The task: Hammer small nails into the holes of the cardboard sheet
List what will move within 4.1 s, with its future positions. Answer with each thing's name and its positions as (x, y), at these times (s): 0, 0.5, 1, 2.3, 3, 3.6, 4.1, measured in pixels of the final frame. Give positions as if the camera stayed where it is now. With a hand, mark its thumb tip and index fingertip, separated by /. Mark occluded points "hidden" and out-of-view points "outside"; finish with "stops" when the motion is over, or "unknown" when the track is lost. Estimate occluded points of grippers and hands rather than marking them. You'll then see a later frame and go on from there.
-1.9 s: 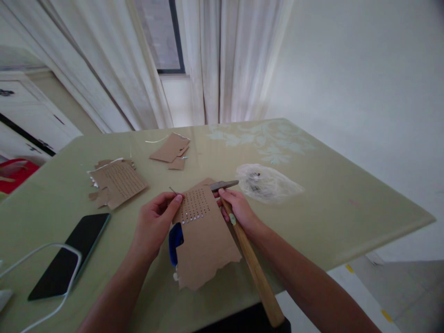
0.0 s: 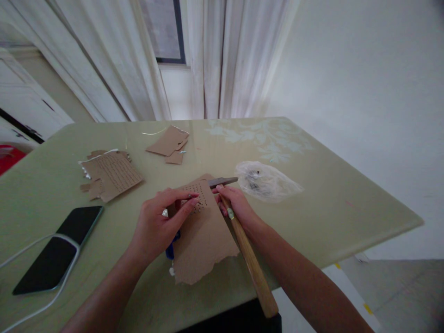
large perforated cardboard sheet: (201, 232) (201, 231) (204, 230) (213, 222) (213, 228) (202, 226) (201, 229)
wooden-handled hammer: (244, 242) (245, 242) (246, 235) (292, 271) (274, 262) (253, 226) (246, 232)
small metal nail: (198, 200) (204, 204) (206, 204) (209, 201) hidden hidden hidden
left hand: (195, 199)/(196, 197) (202, 204)/(202, 204) (205, 206)/(206, 209) (205, 204)/(209, 208) (216, 219)/(211, 192) (153, 194)/(149, 198) (150, 185)/(152, 183)
right hand: (215, 185)/(212, 193) (215, 186)/(213, 192) (220, 180)/(215, 190) (212, 193)/(219, 212) (211, 200)/(219, 218) (224, 175)/(219, 181) (210, 188)/(213, 188)

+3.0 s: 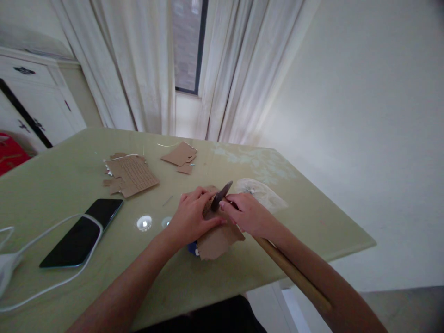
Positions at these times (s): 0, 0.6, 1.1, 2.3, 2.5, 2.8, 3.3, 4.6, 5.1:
large perforated cardboard sheet: (217, 230) (208, 228) (206, 231) (193, 237) (194, 237) (195, 239) (194, 240) (203, 231) (206, 228)
wooden-handled hammer: (269, 248) (250, 231) (245, 233) (241, 233) (240, 233) (239, 233) (240, 232) (278, 228) (274, 237)
small metal nail: hidden hidden (166, 186) (200, 191) (209, 201) (212, 208) (211, 208) (214, 209) (214, 214)
left hand: (223, 220)/(220, 198) (164, 197)/(159, 200) (167, 188)/(166, 187) (198, 190)/(197, 190) (206, 202)/(207, 201) (211, 209)/(211, 209) (210, 210)/(211, 211) (213, 212)/(214, 215) (213, 214)/(213, 218)
right hand: (224, 201)/(229, 216) (229, 186)/(224, 192) (219, 195)/(219, 197) (213, 209)/(215, 201) (212, 208)/(215, 200) (213, 207)/(215, 200) (212, 208)/(215, 201) (231, 188)/(235, 201) (226, 203)/(224, 208)

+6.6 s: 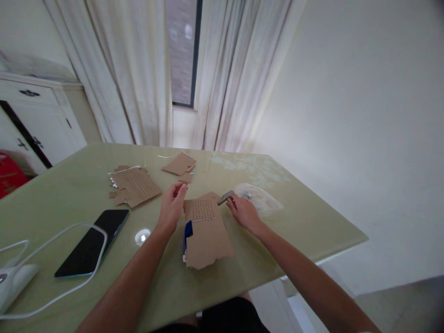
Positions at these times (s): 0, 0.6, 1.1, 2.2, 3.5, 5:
large perforated cardboard sheet: (207, 229) (208, 231) (208, 222) (211, 220) (210, 221) (215, 203)
wooden-handled hammer: (250, 228) (250, 232) hidden (258, 223) stops
left hand: (186, 184)/(187, 186) (202, 196)/(198, 198) (191, 185)/(188, 187) (206, 202)/(207, 206) (207, 202)/(206, 211) (177, 206)/(173, 212)
right hand: (228, 202)/(227, 200) (229, 204)/(228, 207) (213, 195)/(209, 203) (224, 197)/(216, 193) (219, 202)/(212, 198) (226, 191)/(223, 191)

